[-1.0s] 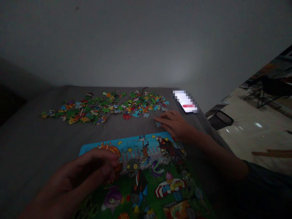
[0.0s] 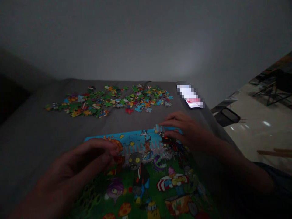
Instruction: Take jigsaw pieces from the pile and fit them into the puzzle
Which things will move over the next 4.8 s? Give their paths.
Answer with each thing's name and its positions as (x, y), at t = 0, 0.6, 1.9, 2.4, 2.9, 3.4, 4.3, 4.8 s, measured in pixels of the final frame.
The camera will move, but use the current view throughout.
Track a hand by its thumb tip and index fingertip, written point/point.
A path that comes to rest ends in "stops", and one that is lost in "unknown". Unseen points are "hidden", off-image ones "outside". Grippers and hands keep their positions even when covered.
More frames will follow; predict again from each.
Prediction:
light blue jigsaw piece with fence stripes: (158, 129) (136, 155) (138, 148) (139, 149) (140, 149) (139, 146) hidden hidden
left hand: (108, 155)/(107, 154) (116, 161)/(128, 153) (127, 159)/(133, 151) (130, 160)/(138, 154) (134, 166)/(142, 158) (132, 165)/(142, 155) (104, 143)/(112, 132) (98, 122)/(104, 112)
right hand: (164, 132)/(158, 127) (141, 163)/(137, 154) (151, 157)/(141, 150) (151, 160)/(142, 152) (150, 164)/(141, 154) (149, 166)/(141, 154) (151, 127)/(145, 114) (155, 131)/(148, 123)

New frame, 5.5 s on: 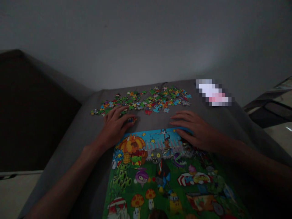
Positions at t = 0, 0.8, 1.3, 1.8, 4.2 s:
blue, white and yellow jigsaw piece: (131, 120) (136, 147) (142, 158) (159, 178) hidden
left hand: (131, 122)/(134, 118) (135, 149)/(141, 147) (139, 157)/(152, 153) (154, 172)/(161, 147) (138, 158)/(146, 153)
right hand: (177, 131)/(169, 126) (181, 139)/(171, 137) (181, 140)/(171, 137) (178, 176)/(164, 177) (192, 127)/(187, 125)

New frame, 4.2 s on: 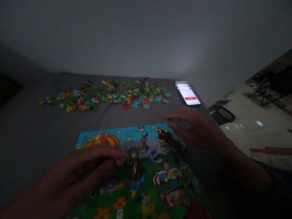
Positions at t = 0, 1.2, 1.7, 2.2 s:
pale blue-gray jigsaw piece: hidden (151, 113) (156, 115) (151, 130)
left hand: (106, 162)/(118, 155) (106, 168)/(121, 160) (110, 161)/(122, 160) (106, 152)/(119, 149)
right hand: (171, 125)/(166, 123) (153, 120)/(150, 119) (158, 119)/(155, 112) (157, 135)/(153, 132)

